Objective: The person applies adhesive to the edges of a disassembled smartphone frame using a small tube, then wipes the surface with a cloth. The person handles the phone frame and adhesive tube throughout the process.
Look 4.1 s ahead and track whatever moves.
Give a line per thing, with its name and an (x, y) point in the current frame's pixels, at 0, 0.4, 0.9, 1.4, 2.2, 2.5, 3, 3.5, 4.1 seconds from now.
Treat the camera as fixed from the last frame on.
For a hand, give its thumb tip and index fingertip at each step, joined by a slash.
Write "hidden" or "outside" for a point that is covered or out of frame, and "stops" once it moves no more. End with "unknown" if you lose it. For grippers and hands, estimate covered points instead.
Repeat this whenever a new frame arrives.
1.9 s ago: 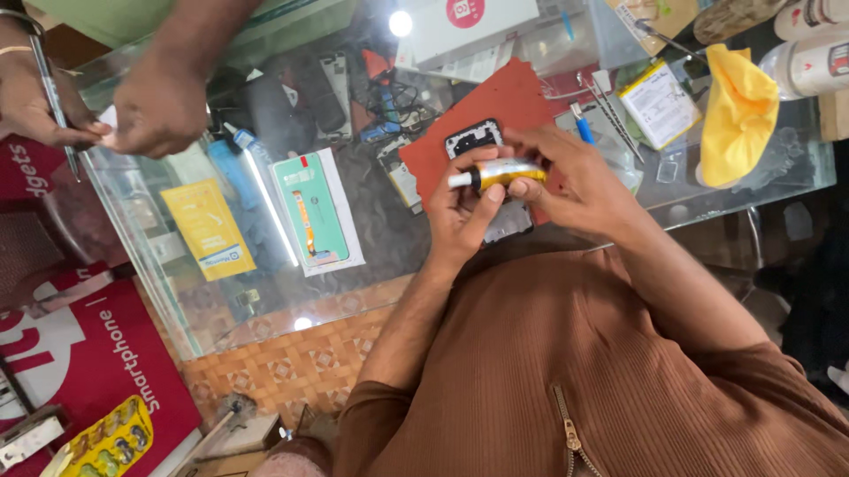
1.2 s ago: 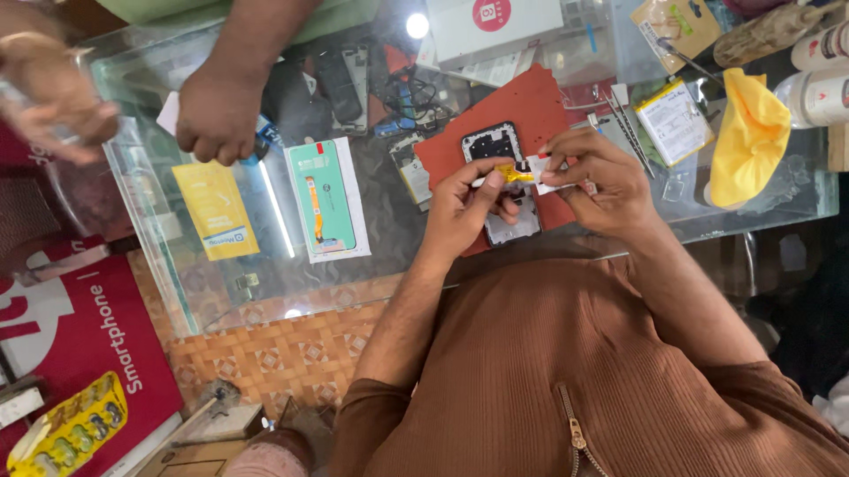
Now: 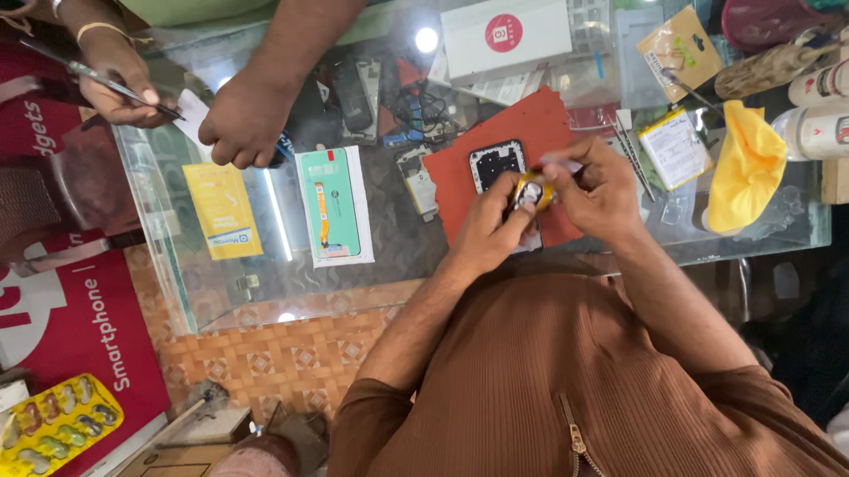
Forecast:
yellow adhesive tube: (535, 189) (534, 186) (532, 179) (551, 186) (575, 174) (574, 184) (592, 174) (715, 146) (595, 177)
small white tube cap: hidden hidden hidden hidden (526, 163) (532, 172) (542, 159) (563, 151) hidden
left hand: (532, 195)/(539, 186) (522, 184)/(526, 189) (531, 179)/(534, 177) (540, 209)/(530, 157) (531, 171)/(521, 168) (532, 154)/(519, 183) (558, 156)/(547, 165) (578, 160)/(557, 155) (527, 131)/(514, 99)
right hand: (551, 168)/(555, 163) (535, 186)/(541, 171) (550, 180)/(541, 163) (569, 185)/(547, 160) (589, 181)/(576, 160) (601, 196)/(583, 169) (619, 188)/(604, 162) (730, 165)/(735, 140) (617, 188)/(605, 160)

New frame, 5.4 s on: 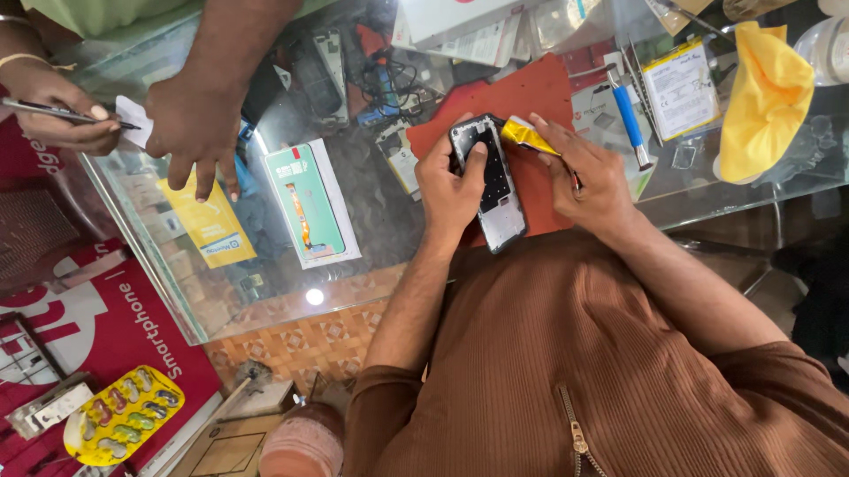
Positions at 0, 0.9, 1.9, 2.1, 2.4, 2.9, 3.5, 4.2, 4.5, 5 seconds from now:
left hand: (479, 145)/(472, 116) (482, 146)/(474, 116) (482, 145)/(473, 116) (482, 145)/(474, 116) (482, 144)/(473, 115) (482, 144)/(473, 115) (482, 144)/(474, 115) (477, 122)/(462, 85) (468, 119)/(464, 91) (465, 117)/(465, 86)

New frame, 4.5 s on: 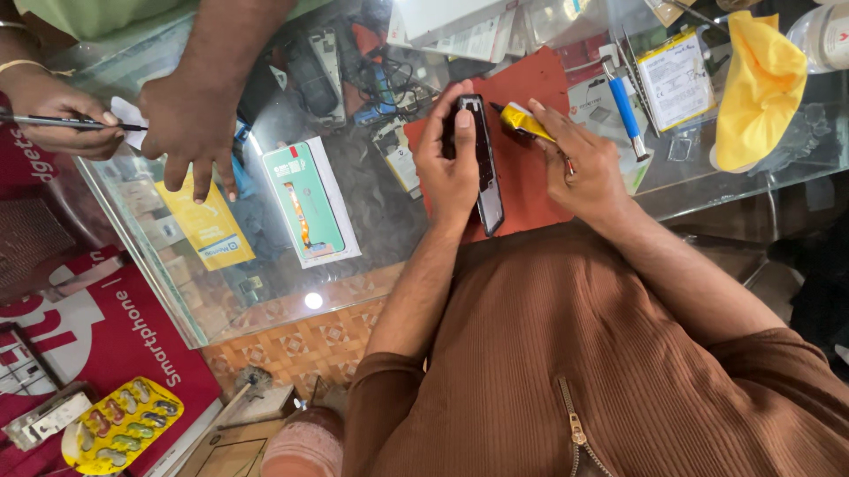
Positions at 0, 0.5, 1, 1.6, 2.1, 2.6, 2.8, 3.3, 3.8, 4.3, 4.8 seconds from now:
yellow adhesive tube: (529, 125) (524, 118) (526, 120) (526, 122) (527, 127) (528, 132) (529, 132) (529, 133) (530, 139) (532, 144) (534, 149)
right hand: (549, 143)/(537, 104) (552, 138)/(532, 104) (556, 140)/(534, 105) (559, 145)/(535, 109) (560, 147)/(537, 114) (564, 153)/(537, 120) (562, 150)/(539, 118) (562, 152)/(539, 120) (563, 156)/(539, 127) (563, 157)/(540, 130) (566, 160)/(542, 137)

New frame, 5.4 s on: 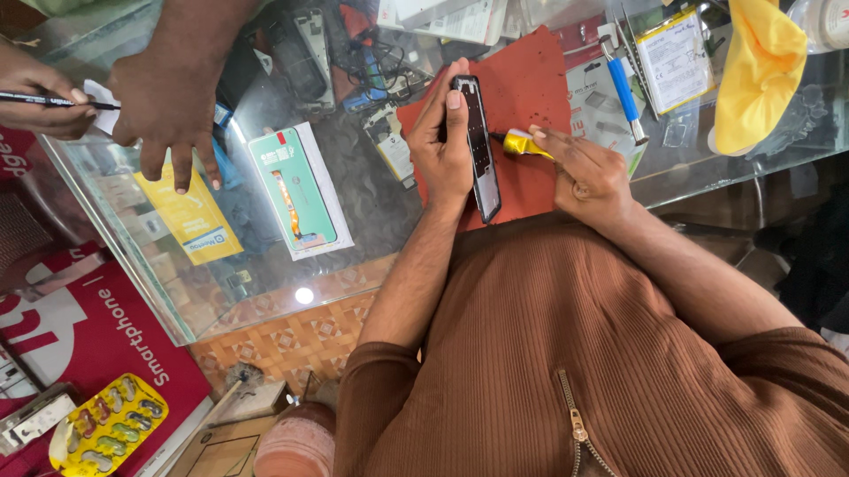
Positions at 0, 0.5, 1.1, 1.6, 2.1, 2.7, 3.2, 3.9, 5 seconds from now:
yellow adhesive tube: (531, 146) (533, 154) (535, 165) (536, 173) (537, 178) (540, 188) (541, 193) (543, 202) (561, 141)
smartphone frame: (479, 148) (480, 149) (479, 149) (479, 149) (479, 149) (479, 149) (480, 149) (479, 148) (427, 112)
left hand: (455, 96)/(455, 66) (455, 96)/(455, 66) (455, 96)/(455, 66) (455, 95)/(455, 65) (455, 95)/(455, 65) (456, 96)/(456, 66) (456, 95)/(456, 65) (455, 94)/(456, 62) (403, 129)/(364, 106)
right hand: (565, 154)/(539, 134) (567, 162)/(542, 141) (571, 173)/(545, 151) (575, 179)/(546, 158) (581, 185)/(548, 164) (583, 187)/(550, 172) (582, 191)/(550, 177) (579, 197)/(550, 188) (569, 148)/(566, 119)

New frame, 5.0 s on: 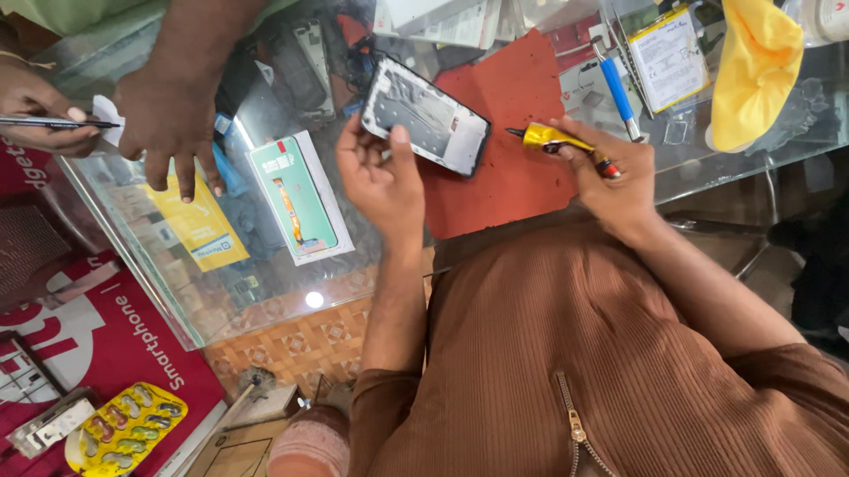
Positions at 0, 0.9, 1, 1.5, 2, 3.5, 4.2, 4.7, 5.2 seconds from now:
yellow adhesive tube: (560, 142) (533, 140) (534, 139) (535, 142) (535, 144) (537, 162) (538, 172) (539, 175) (539, 182)
smartphone frame: (424, 117) (461, 158) (462, 159) (466, 162) stops
left hand: (401, 134)/(363, 113) (467, 190)/(424, 156) (467, 190)/(427, 155) (468, 198)/(437, 161) (474, 199)/(442, 161) stops
right hand: (568, 148)/(564, 120) (560, 149)/(542, 123) (560, 149)/(543, 123) (564, 151)/(545, 127) (568, 156)/(545, 129) (576, 174)/(546, 148) (577, 180)/(547, 158) (578, 181)/(548, 161) (581, 189)/(548, 168)

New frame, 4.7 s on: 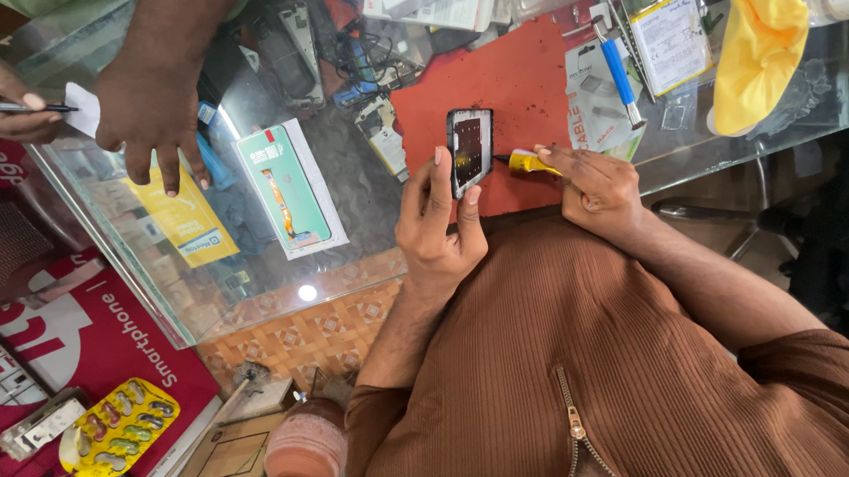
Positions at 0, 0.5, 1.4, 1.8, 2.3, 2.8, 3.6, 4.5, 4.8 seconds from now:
yellow adhesive tube: (536, 163) (536, 170) (537, 160) (536, 164) (536, 162) (563, 147) (623, 92) (579, 83) (585, 74)
smartphone frame: (470, 151) (469, 150) (455, 147) (455, 147) (454, 147) (446, 146) (467, 153) (479, 136) (491, 131)
left hand: (471, 185)/(442, 148) (469, 184)/(441, 147) (448, 180)/(411, 143) (448, 181)/(411, 144) (447, 181)/(409, 143) (439, 182)/(394, 144) (391, 152)/(419, 137) (453, 132)/(460, 136) (477, 123)/(484, 122)
right hand: (575, 168)/(545, 148) (578, 176)/(545, 155) (575, 170)/(546, 147) (578, 171)/(547, 150) (576, 170)/(547, 148) (590, 150)/(578, 129) (627, 92)/(620, 71) (581, 77)/(573, 55) (581, 69)/(574, 50)

